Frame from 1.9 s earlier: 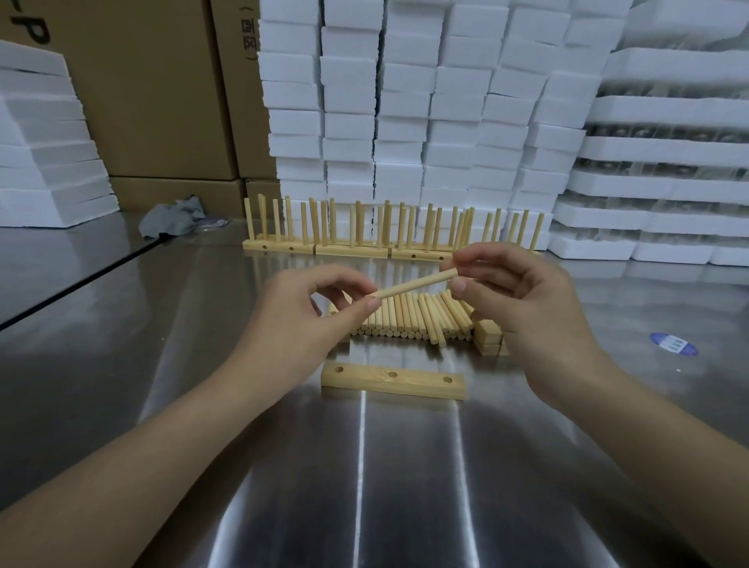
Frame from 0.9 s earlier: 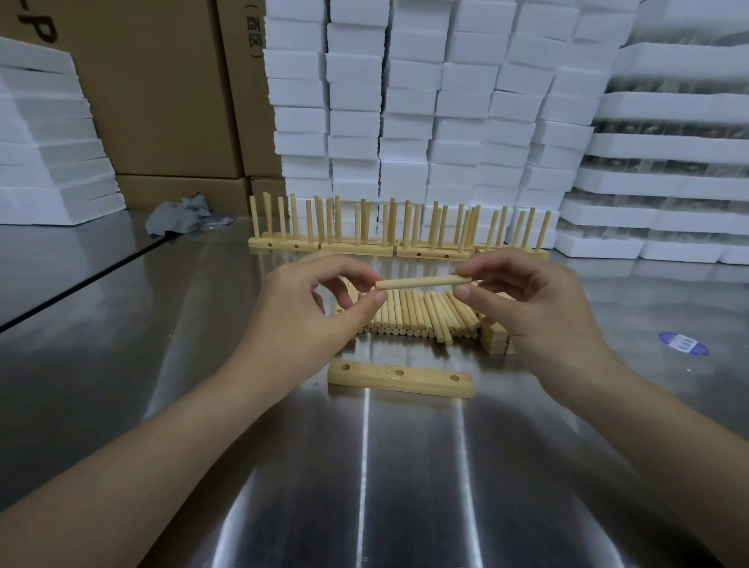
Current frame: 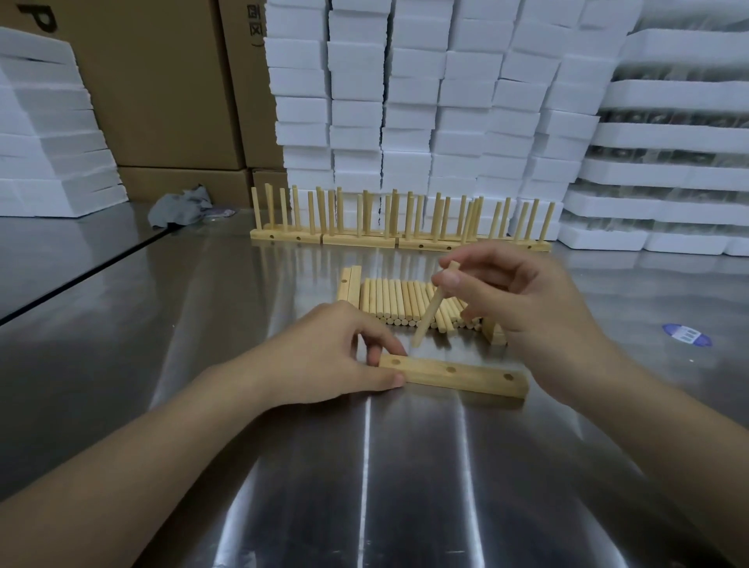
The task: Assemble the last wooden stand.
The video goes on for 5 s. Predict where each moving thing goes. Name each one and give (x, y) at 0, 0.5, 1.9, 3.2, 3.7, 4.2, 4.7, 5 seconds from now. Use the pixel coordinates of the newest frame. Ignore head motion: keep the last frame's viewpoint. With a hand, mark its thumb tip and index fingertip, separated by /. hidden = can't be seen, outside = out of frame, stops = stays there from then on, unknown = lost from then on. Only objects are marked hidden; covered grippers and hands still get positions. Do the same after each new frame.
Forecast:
wooden base bar with three holes: (453, 376) (467, 379) (466, 388) (447, 390) (450, 393) (451, 379) (428, 372) (427, 371)
wooden dowel: (434, 305) (423, 328) (420, 329) (447, 349) (452, 336) (379, 324) stops
left hand: (403, 377)/(406, 360) (414, 382)/(415, 361) (420, 387)/(409, 382) (453, 411)/(419, 400) (448, 410)/(423, 395) (401, 385)/(389, 369) (375, 381)/(365, 369) (378, 380)/(368, 369)
right hand: (447, 279)/(446, 266) (424, 306)/(418, 285) (404, 340)/(407, 337) (445, 312)/(432, 311) (443, 306)/(445, 301) (469, 273)/(446, 280) (445, 330)/(443, 304) (442, 331)/(440, 304)

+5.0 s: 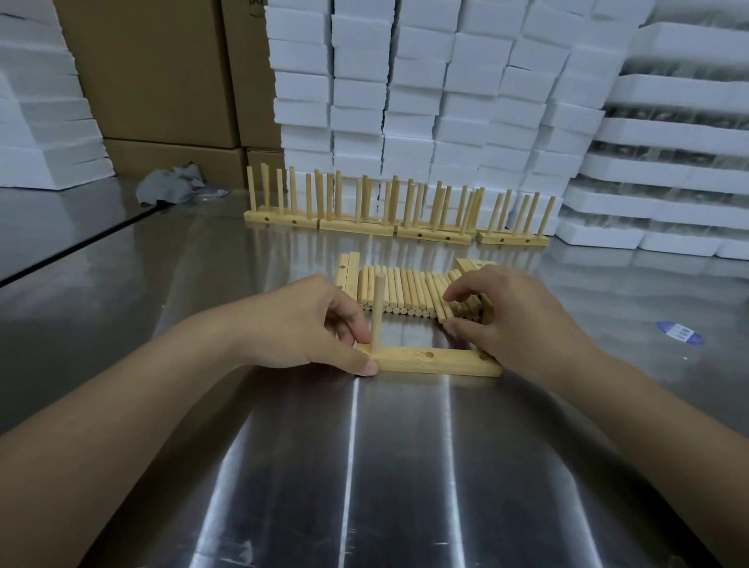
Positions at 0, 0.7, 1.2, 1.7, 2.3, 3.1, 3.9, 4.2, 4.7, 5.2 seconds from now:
wooden base bar with three holes: (428, 361) (429, 360) (434, 361) (434, 361) (434, 361) (434, 361) (442, 366) (443, 367) (446, 368) (454, 370)
wooden dowel: (448, 303) (459, 272) (430, 243) (427, 240) (451, 302) (440, 316) (452, 318) (448, 320) (460, 321) (462, 334)
left hand: (378, 369)/(366, 357) (381, 369)/(367, 354) (384, 258)/(386, 248) (376, 252)/(380, 242) (393, 270)/(391, 276) (398, 267)/(388, 283) (421, 356)/(413, 338) (409, 363)/(405, 348) (421, 372)/(410, 357) (428, 377)/(414, 362)
right hand: (442, 321)/(441, 294) (474, 270)/(475, 266) (480, 252)/(475, 233) (473, 248)/(470, 224) (466, 259)/(459, 254) (447, 286)/(431, 273) (433, 334)/(431, 325) (425, 340)/(435, 330) (452, 268)/(446, 311) (452, 249)/(467, 276)

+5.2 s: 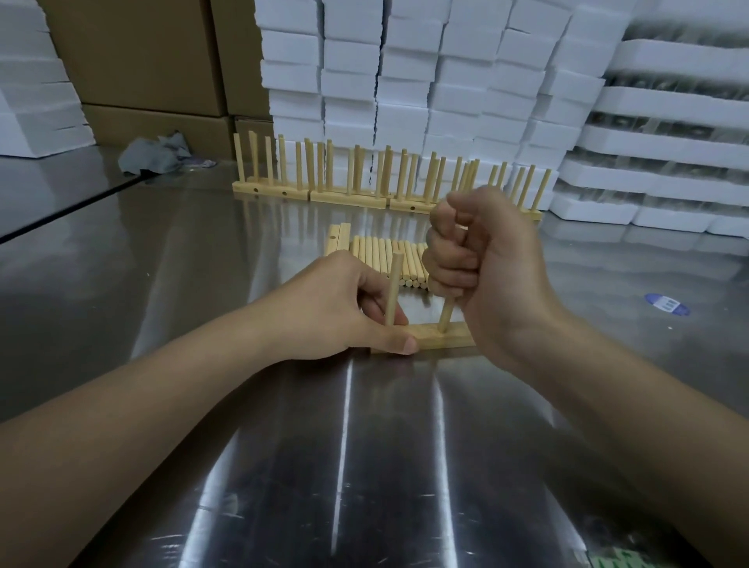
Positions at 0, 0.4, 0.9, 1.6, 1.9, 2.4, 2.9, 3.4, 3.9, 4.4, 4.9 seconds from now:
wooden base bar with three holes: (442, 336) (441, 338) (441, 338) (394, 318) stops
wooden dowel: (393, 290) (393, 290) (393, 290) (341, 264) stops
wooden dowel: (451, 299) (447, 318) (451, 308) (400, 274) stops
wooden dowel: hidden hidden hidden hidden hidden (437, 219) (415, 197) (411, 208) (420, 203) (474, 250) (452, 273)
left hand: (417, 343)/(403, 329) (419, 345)/(404, 333) (418, 345)/(400, 332) (361, 320)/(354, 307) (357, 319)/(355, 303) (373, 310)/(365, 290) (369, 210)/(368, 198) (364, 223)/(366, 200) (359, 223)/(368, 195) (377, 252)/(405, 219) (376, 255)/(404, 220)
right hand: (442, 212)/(456, 240) (411, 237)/(455, 247) (423, 263)/(460, 262) (464, 251)/(450, 234) (440, 288)/(419, 262) (471, 206)/(467, 192) (461, 209)/(463, 188) (447, 215)/(455, 188) (459, 209)/(471, 179) (477, 211)/(486, 196) (444, 244)/(452, 226)

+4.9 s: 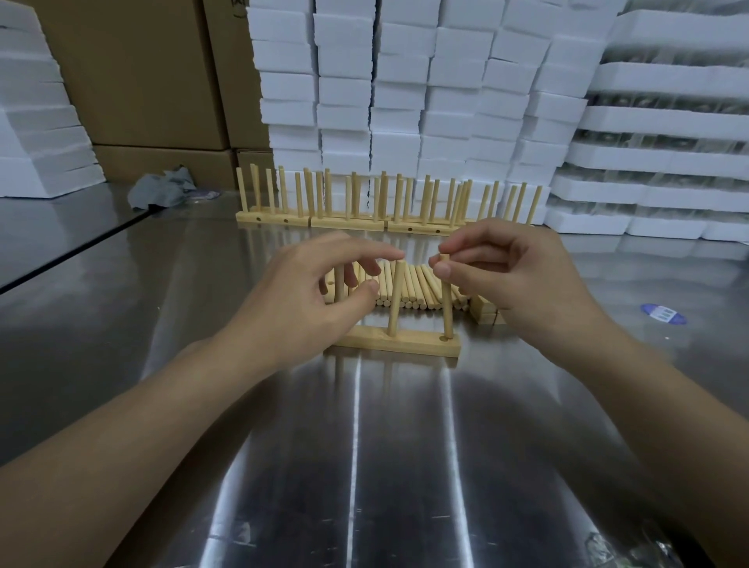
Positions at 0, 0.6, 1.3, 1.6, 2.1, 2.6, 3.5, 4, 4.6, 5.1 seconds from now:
wooden dowel: (339, 293) (339, 293) (339, 293) (339, 293) (339, 293) (339, 293) (339, 293) (349, 315) hidden hidden
left hand: (374, 282)/(399, 248) (370, 277)/(399, 248) (371, 280)/(399, 253) (508, 159)/(528, 165) (537, 209)/(525, 266) (525, 216)/(514, 253) (319, 233)/(350, 249) (347, 266)/(354, 286) (365, 249)/(357, 293) (349, 294)/(344, 306)
right hand: (439, 269)/(445, 251) (445, 278)/(454, 259) (434, 326)/(441, 321) (435, 323)/(447, 322) (441, 321)/(441, 306) (438, 318)/(435, 306) (450, 264)/(420, 281) (455, 248)/(444, 269) (421, 256)/(434, 280) (430, 275)/(448, 280)

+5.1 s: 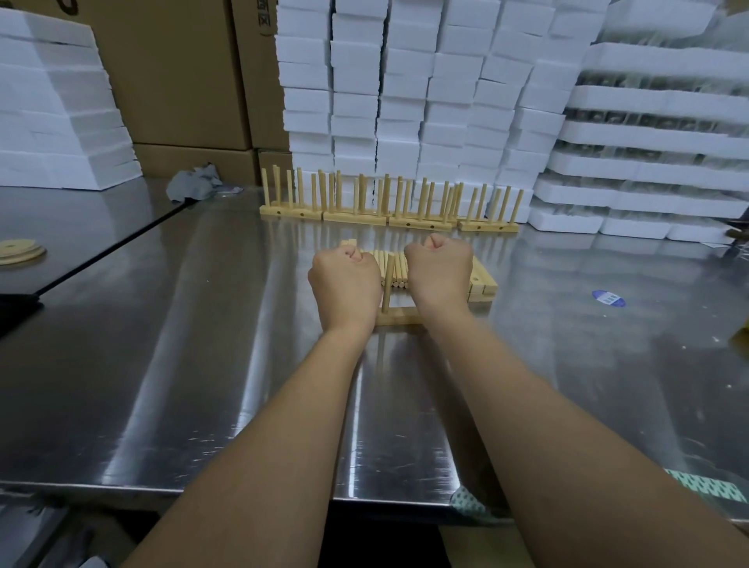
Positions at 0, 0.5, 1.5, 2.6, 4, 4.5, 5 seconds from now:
left hand: (355, 273)/(351, 279) (357, 273)/(351, 280) (356, 272)/(350, 279) (342, 250)/(365, 257) (354, 272)/(353, 272) (360, 272)/(352, 272) (383, 228)/(354, 272)
right hand: (417, 261)/(427, 263) (410, 259)/(426, 264) (420, 238)/(431, 259) (441, 251)/(423, 248) (412, 271)/(428, 272) (411, 272)/(432, 273) (406, 239)/(436, 272)

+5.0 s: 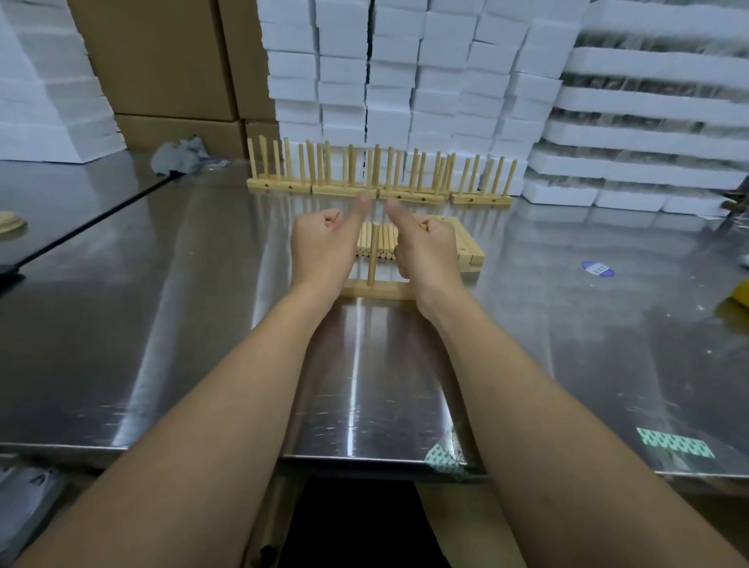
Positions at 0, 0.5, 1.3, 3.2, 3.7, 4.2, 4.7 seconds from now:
wooden base bar with three holes: (373, 289) (373, 290) (367, 309) (363, 319) stops
left hand: (366, 194)/(336, 240) (336, 203)/(332, 240) (362, 227)/(392, 236) (369, 211)/(381, 224) (386, 166)/(398, 210) unknown
right hand: (390, 206)/(420, 239) (410, 212)/(420, 242) (376, 207)/(363, 211) (363, 218)/(334, 238) (347, 221)/(337, 243) unknown

